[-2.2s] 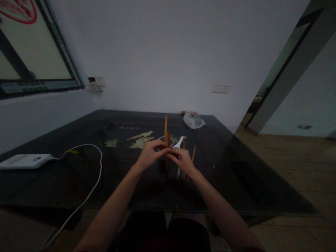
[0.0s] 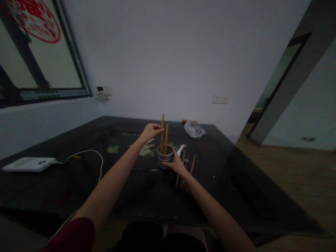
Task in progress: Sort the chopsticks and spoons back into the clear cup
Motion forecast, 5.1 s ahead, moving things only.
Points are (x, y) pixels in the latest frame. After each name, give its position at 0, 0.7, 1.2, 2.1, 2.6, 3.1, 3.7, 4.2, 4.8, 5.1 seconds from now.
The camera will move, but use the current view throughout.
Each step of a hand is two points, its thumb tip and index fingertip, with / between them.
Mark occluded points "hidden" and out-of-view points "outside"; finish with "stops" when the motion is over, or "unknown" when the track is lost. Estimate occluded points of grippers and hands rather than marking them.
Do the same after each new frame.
left hand: (164, 130)/(163, 132) (166, 138)/(164, 139) (166, 139)/(164, 141) (166, 140)/(164, 141) (167, 139)/(165, 139) (169, 139)/(168, 139) (169, 139)/(167, 139) (155, 150)/(156, 149) (152, 149)/(154, 148) (152, 151)/(153, 150)
right hand: (162, 163)/(168, 147) (163, 165)/(168, 151) (163, 165)/(167, 152) (163, 165)/(168, 152) (163, 165)/(167, 152) (163, 165)/(167, 152) (163, 165)/(167, 152) (163, 165)/(168, 152) (169, 168)/(171, 149) (180, 160)/(180, 154)

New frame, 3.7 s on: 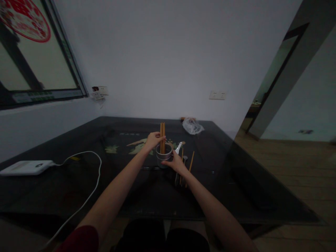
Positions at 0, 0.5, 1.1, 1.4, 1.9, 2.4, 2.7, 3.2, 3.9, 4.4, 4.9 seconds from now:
left hand: (167, 137)/(164, 137) (153, 149)/(155, 147) (150, 147)/(152, 147) (149, 149)/(151, 148) (184, 173)/(183, 176) (178, 175)/(175, 178) (177, 175)/(175, 178) (178, 175)/(175, 176) (178, 175)/(176, 173) (184, 178)/(185, 176) (187, 185)/(192, 181)
right hand: (162, 163)/(166, 150) (162, 163)/(166, 149) (168, 165)/(170, 147) (179, 157)/(179, 151) (182, 160)/(184, 159) (180, 162)/(183, 160) (181, 161)/(182, 161) (191, 158)/(194, 158) (195, 167)/(196, 166) (193, 165)/(195, 169) (187, 161)/(195, 161)

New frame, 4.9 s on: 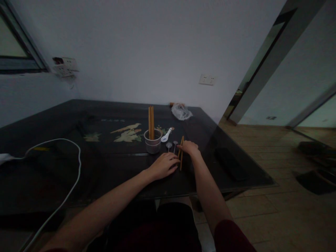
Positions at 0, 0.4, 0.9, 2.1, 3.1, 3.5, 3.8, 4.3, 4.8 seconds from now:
pair of wooden chopsticks: (181, 153) (181, 153) (181, 149) (173, 140) (169, 135) stops
left hand: (177, 167)/(181, 164) (178, 168)/(182, 164) (174, 159)/(177, 157) (174, 155)/(173, 154) (167, 149)/(167, 148) (167, 149)/(168, 148) (167, 149)/(168, 148) (159, 141)/(159, 144) (155, 147)/(147, 132)
right hand: (177, 146)/(183, 145) (180, 147)/(183, 146) (179, 144)/(184, 143) (173, 133)/(170, 131) (166, 137)/(167, 137) stops

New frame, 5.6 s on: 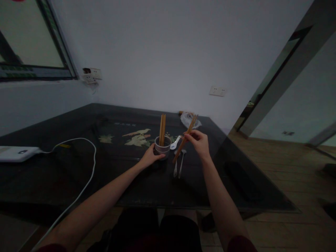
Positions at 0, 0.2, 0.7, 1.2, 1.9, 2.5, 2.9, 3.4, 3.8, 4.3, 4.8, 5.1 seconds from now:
pair of wooden chopsticks: (185, 139) (191, 123) (168, 127) (168, 130) stops
right hand: (184, 135)/(185, 135) (191, 118)/(190, 119) (166, 125)/(168, 126) (165, 131)/(168, 130) (163, 132)/(167, 133) (163, 132)/(167, 132) (162, 132)/(167, 133) (162, 133)/(166, 133) (163, 132)/(165, 133) (164, 132)/(167, 131) (184, 138)/(182, 141) (185, 143)/(182, 149)

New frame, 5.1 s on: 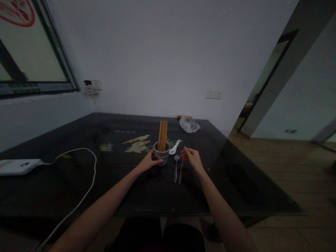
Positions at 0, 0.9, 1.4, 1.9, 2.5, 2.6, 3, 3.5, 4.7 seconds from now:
left hand: (163, 161)/(161, 149) (163, 160)/(159, 146) (163, 160)/(161, 149) (163, 161)/(161, 149) (163, 161)/(161, 148) (163, 161)/(161, 148) (163, 161)/(160, 148) (156, 153)/(153, 140) (179, 164)/(176, 163)
right hand: (184, 147)/(181, 153) (182, 149)/(180, 155) (172, 146)/(171, 140) (168, 144)/(164, 138) (168, 144)/(164, 138) (168, 144)/(165, 137) (184, 146)/(180, 146) (188, 149)/(185, 151) (184, 160)/(185, 162)

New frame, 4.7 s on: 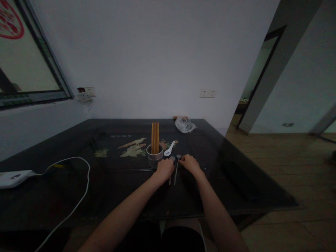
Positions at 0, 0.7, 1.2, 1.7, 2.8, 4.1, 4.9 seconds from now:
metal spoon: (171, 169) (171, 170) (171, 168) (170, 154) (143, 139) (149, 144) (149, 147)
left hand: (174, 166)/(171, 164) (172, 164)/(171, 164) (173, 167)/(172, 167) (172, 153)/(172, 156) (147, 138)/(147, 139) (153, 144)/(153, 144) (152, 146)/(149, 146)
right hand: (179, 161)/(181, 163) (179, 161)/(181, 164) (180, 160)/(181, 164) (184, 154)/(183, 157) (156, 167)/(158, 151) (153, 163)/(158, 152) (154, 164)/(159, 152)

